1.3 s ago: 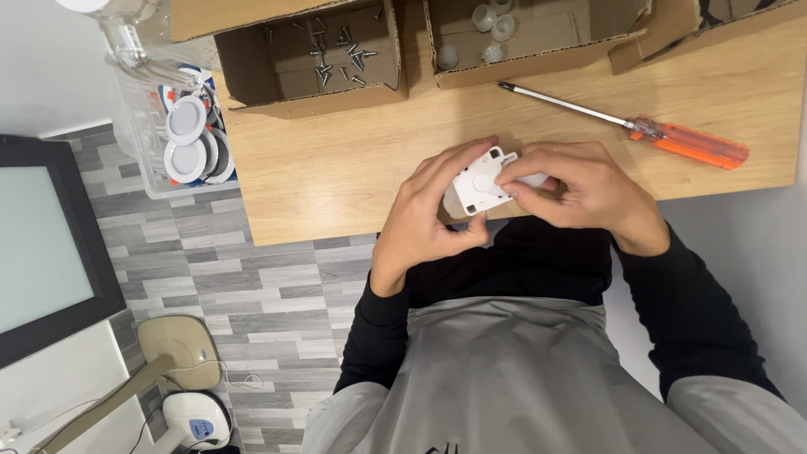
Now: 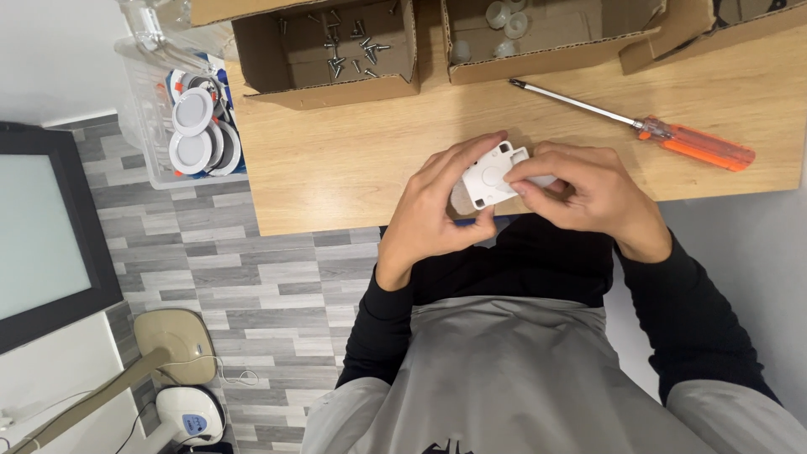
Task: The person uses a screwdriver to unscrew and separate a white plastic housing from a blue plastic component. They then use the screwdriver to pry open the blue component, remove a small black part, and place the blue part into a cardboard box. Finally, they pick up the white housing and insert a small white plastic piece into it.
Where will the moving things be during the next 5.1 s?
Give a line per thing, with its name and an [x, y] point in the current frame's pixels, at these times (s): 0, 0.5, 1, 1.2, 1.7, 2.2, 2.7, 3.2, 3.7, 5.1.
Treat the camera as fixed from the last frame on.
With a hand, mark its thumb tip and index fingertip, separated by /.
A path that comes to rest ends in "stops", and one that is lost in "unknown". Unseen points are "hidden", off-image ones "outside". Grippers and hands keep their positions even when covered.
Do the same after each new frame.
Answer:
small white plastic bottle with nozzle: [542, 180] [547, 175] [546, 178] [546, 174] [519, 156] [513, 156] stops
right hand: [515, 181]/[505, 180] [523, 175]/[514, 174] [521, 175]/[515, 173] [519, 171]/[512, 168] [494, 157]/[484, 151] [491, 154]/[477, 153] [495, 159]/[479, 156] [494, 156]/[480, 155] [489, 155]/[475, 156] [490, 161]/[484, 163]

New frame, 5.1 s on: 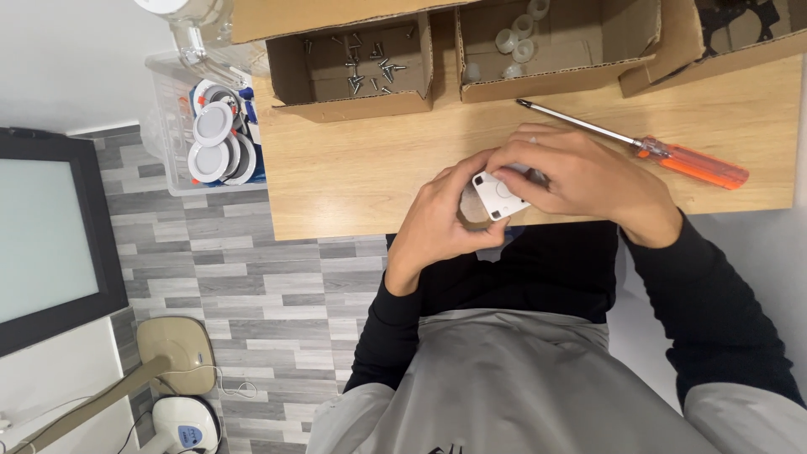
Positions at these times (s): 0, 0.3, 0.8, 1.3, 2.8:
white plastic housing: [497, 195] [496, 195] [499, 193] [499, 199] outside
small white plastic bottle with nozzle: [521, 169] [523, 166] [560, 156] [564, 163] [530, 158]
left hand: [509, 227]/[497, 153] [506, 228]/[495, 157] [509, 220]/[506, 159] [508, 220]/[507, 171] outside
right hand: [500, 170]/[494, 172] [498, 168]/[488, 168] [541, 151]/[539, 144] [543, 163]/[537, 152] [515, 162]/[509, 157]

